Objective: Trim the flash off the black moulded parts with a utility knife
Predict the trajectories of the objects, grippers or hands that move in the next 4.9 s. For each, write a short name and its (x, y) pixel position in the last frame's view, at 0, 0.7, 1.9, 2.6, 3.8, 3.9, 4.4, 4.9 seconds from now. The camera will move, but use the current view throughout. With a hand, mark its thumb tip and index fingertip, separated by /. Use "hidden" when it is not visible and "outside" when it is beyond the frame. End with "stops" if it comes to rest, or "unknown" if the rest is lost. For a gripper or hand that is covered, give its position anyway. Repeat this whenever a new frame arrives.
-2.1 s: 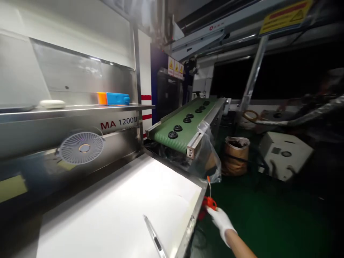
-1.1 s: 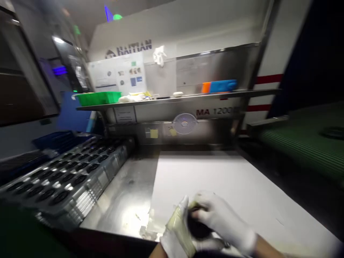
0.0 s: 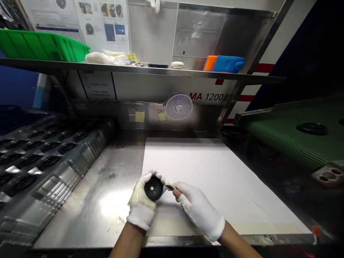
utility knife: (171, 188) (167, 190) (165, 190) (163, 193) (162, 197) (162, 197) (164, 196) (165, 196)
right hand: (177, 189)/(177, 197) (166, 192)/(166, 198) (165, 192)/(165, 197) (164, 196)/(163, 202) (162, 199)/(161, 204) (162, 200)/(161, 206) (164, 201)/(162, 205) (165, 201)/(163, 205)

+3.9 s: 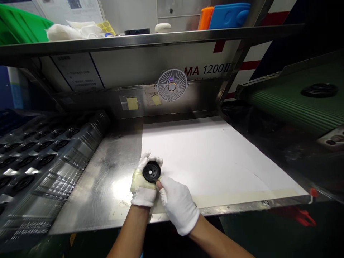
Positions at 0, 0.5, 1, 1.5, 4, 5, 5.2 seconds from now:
utility knife: (159, 181) (161, 180) (162, 179) (162, 179) (180, 160) (172, 178) (172, 178)
round black moulded part: (152, 171) (152, 174) (151, 175) (151, 176) (102, 162) stops
round black moulded part: (320, 90) (320, 90) (320, 90) (320, 90) (176, 175) (162, 177) (162, 177)
left hand: (147, 159)/(147, 155) (148, 160)/(147, 158) (148, 161)/(149, 160) (147, 165)/(149, 158) (166, 158)/(173, 156) (158, 162)/(160, 161) (158, 162)/(159, 161)
right hand: (160, 183)/(160, 188) (163, 183)/(162, 187) (164, 183)/(162, 187) (163, 182)/(161, 186) (180, 163)/(180, 167) (174, 180)/(174, 188) (174, 180)/(174, 188)

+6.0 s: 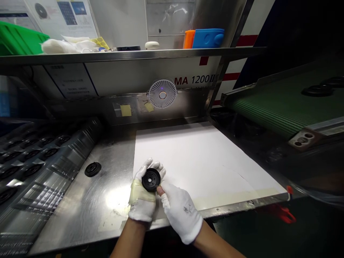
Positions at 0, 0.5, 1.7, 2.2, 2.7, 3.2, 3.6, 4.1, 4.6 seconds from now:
utility knife: (159, 186) (160, 187) (160, 187) (157, 189) (157, 190) (160, 186) (162, 184) (161, 188) (172, 182)
left hand: (147, 169)/(149, 162) (147, 165)/(146, 163) (147, 165)/(146, 165) (146, 166)/(144, 162) (148, 165)/(146, 163) (148, 162)/(148, 162) (148, 169)/(151, 161) (148, 168)/(150, 162) (147, 161)/(148, 160)
right hand: (161, 189)/(162, 197) (161, 189)/(160, 196) (162, 191)/(161, 199) (160, 191)/(159, 198) (160, 192)/(160, 199) (162, 189)/(162, 196) (165, 188)/(163, 194) (164, 191)/(162, 198) (173, 182)/(171, 196)

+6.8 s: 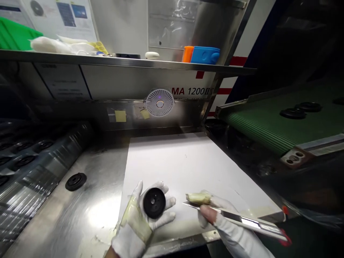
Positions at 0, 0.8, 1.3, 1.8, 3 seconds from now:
utility knife: (239, 220) (191, 197) (190, 198) hidden (197, 211)
round black moulded part: (154, 203) (154, 214) (155, 216) stops
left hand: (149, 185)/(159, 185) (149, 191)/(159, 202) (151, 191)/(161, 203) (151, 190)/(164, 204) (164, 218)/(168, 204)
right hand: (205, 202)/(203, 215) (162, 201)/(163, 203) (162, 202)/(165, 210) unknown

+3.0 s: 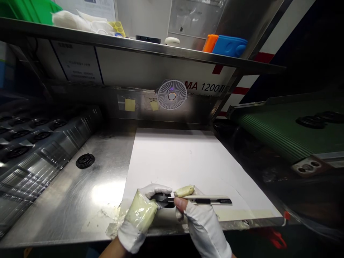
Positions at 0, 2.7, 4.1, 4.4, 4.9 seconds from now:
utility knife: (202, 201) (169, 167) (159, 184) (156, 186) (155, 187)
round black moulded part: (162, 200) (87, 168) stops
round black moulded part: (311, 123) (171, 187) (150, 183) stops
left hand: (170, 202)/(173, 191) (168, 166)/(172, 163) (147, 170)/(151, 160) (146, 161)/(146, 163) (146, 166)/(146, 163)
right hand: (178, 193)/(181, 201) (167, 178)/(165, 179) (161, 186)/(157, 191) (158, 188)/(156, 195) (158, 189)/(157, 196)

